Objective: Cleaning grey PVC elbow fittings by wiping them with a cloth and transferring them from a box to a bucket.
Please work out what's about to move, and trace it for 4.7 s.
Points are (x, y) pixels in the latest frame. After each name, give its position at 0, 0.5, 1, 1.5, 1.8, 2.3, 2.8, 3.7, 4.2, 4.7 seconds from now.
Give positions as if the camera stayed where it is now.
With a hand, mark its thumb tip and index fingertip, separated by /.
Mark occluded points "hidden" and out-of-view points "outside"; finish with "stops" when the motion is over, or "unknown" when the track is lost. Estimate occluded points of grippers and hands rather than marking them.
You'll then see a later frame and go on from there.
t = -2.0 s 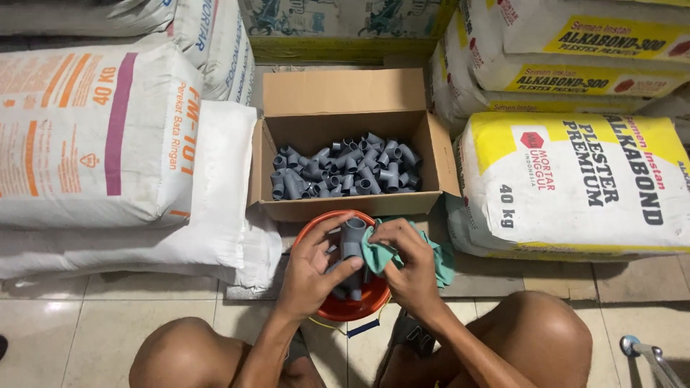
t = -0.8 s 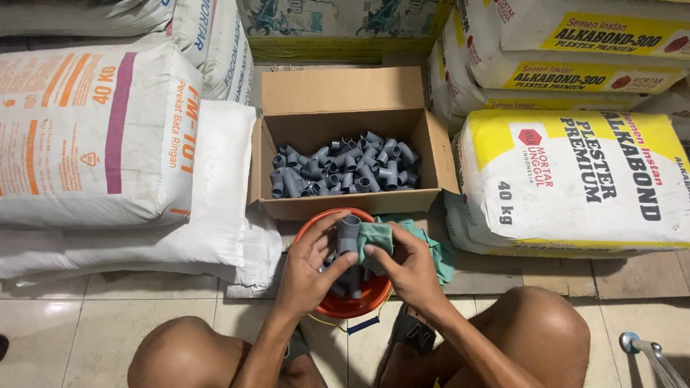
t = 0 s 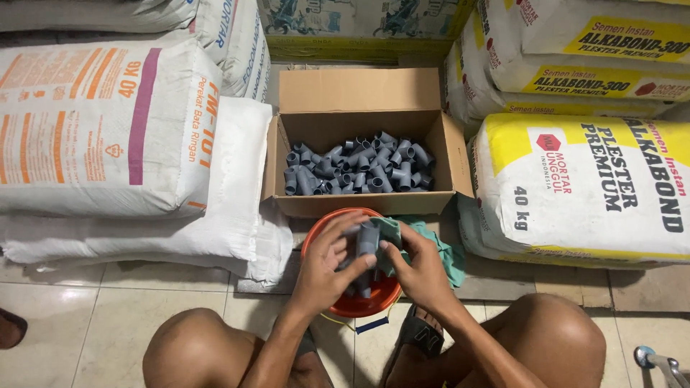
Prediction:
grey PVC tee fitting: (368, 241) (357, 231) (369, 239) (359, 234) (364, 235) (360, 230) (360, 233) (361, 237) (344, 240) (357, 233)
green wiping cloth: (389, 238) (383, 245) (396, 238) (385, 251) (387, 248) (386, 244) (390, 231) (385, 231) (371, 246) (367, 256)
left hand: (377, 258)/(370, 219) (363, 251)/(353, 205) (372, 264)/(365, 216) (364, 254)/(354, 212) (368, 257)/(358, 211) (370, 251)/(355, 211) (372, 244)/(348, 224) (364, 241)/(358, 210) (355, 244)/(342, 230) (349, 242)/(358, 219)
right hand: (384, 246)/(378, 223) (376, 259)/(367, 237) (390, 248)/(386, 233) (381, 262)/(374, 248) (387, 262)/(377, 243) (379, 244)/(374, 246) (385, 234)/(382, 231) (377, 235)/(375, 232) (365, 260)/(370, 252) (363, 269)/(358, 252)

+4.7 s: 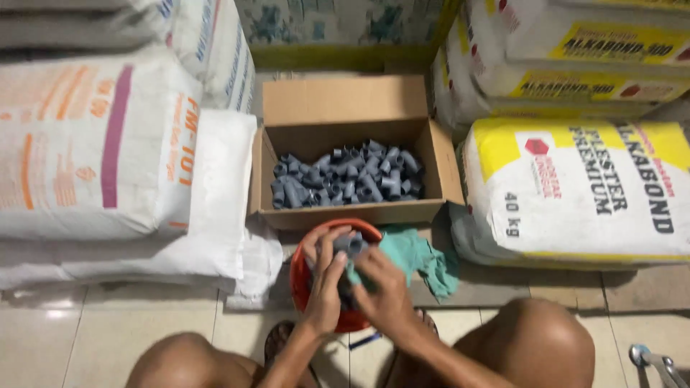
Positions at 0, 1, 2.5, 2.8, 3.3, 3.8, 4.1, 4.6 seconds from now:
grey PVC tee fitting: (349, 248) (345, 228) (351, 226) (372, 248) (358, 236) (364, 251) (363, 244) (369, 247)
green wiping cloth: (360, 272) (364, 250) (369, 236) (376, 227) (375, 231) (373, 234) (374, 228) (377, 225)
left hand: (341, 258)/(350, 233) (344, 248)/(333, 229) (356, 246)/(355, 220) (357, 255)/(370, 232) (369, 257)/(359, 242) (360, 255)/(356, 238) (348, 255)/(351, 210) (350, 249)/(366, 233)
right hand: (356, 285)/(351, 268) (363, 262)/(362, 249) (360, 238)/(361, 219) (388, 224)/(368, 235) (376, 229)/(369, 233) (378, 230)/(375, 242) (377, 225)/(375, 237) (385, 223)/(377, 241)

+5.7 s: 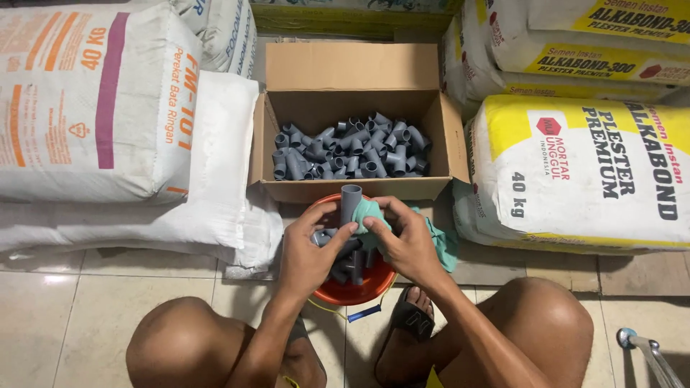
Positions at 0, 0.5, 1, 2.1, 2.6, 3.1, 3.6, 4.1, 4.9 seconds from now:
grey PVC tee fitting: (350, 208) (352, 216) (335, 227) (329, 223) (319, 221) (345, 213) (346, 238) (336, 233) (339, 236)
green wiping cloth: (370, 218) (372, 224) (400, 204) (374, 227) (377, 224) (391, 226) (381, 221) (381, 223) (380, 233)
left hand: (361, 227)/(344, 207) (345, 231)/(352, 204) (340, 240)/(338, 213) (353, 224)/(336, 222) (340, 215)/(330, 211) (351, 227)/(345, 190) (366, 243)/(368, 232) (353, 239)/(360, 231) (361, 242)/(364, 232)
right hand: (367, 219)/(364, 206) (363, 227)/(359, 213) (425, 187)/(411, 175) (364, 233)/(367, 199) (385, 211)/(381, 227) (391, 213)/(381, 214) (377, 234)/(372, 228) (389, 222)/(384, 219) (375, 237)/(367, 222)

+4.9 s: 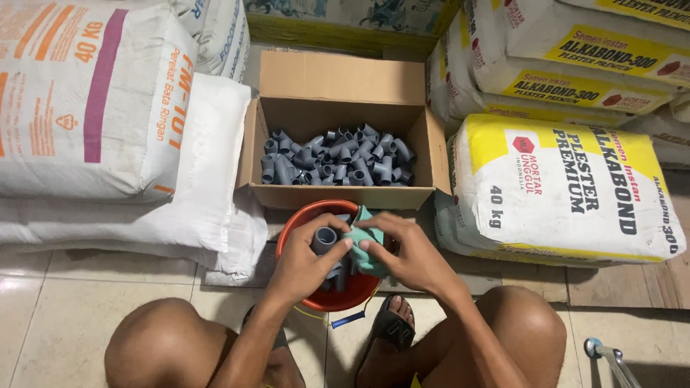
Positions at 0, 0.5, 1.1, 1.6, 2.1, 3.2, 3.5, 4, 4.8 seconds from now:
grey PVC tee fitting: (327, 240) (344, 255) (318, 234) (309, 227) (320, 226) (326, 222) (317, 221) (332, 220) (330, 221)
green wiping cloth: (367, 238) (378, 239) (347, 232) (348, 234) (351, 239) (362, 234) (350, 237) (369, 229) (362, 227)
left hand: (348, 247)/(351, 237) (362, 266)/(359, 258) (336, 236)/(336, 234) (324, 216)/(322, 219) (322, 237)/(313, 212) (330, 229)/(326, 198) (320, 225)/(312, 200) (336, 237)/(330, 207) (337, 238)/(326, 206)
right hand: (361, 241)/(354, 227) (391, 212)/(395, 226) (342, 250)/(336, 223) (341, 245)/(337, 231) (345, 243)/(331, 234) (347, 234)/(345, 229) (336, 247)/(332, 227) (359, 230)/(353, 214) (352, 237)/(347, 225)

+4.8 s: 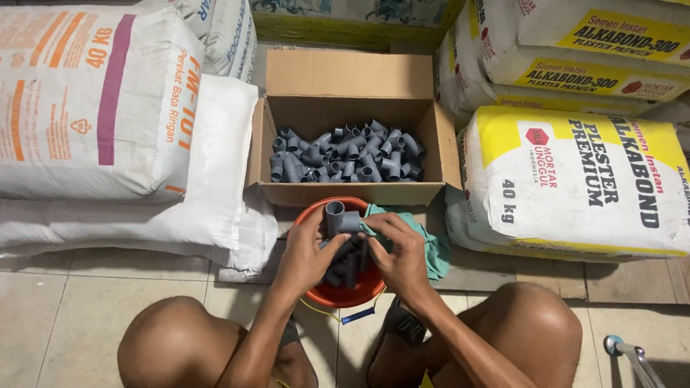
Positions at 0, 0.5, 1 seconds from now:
grey PVC tee fitting: (341, 220) (343, 222) (355, 225)
left hand: (348, 236)/(337, 204) (322, 236)/(325, 180) (336, 233)/(354, 211)

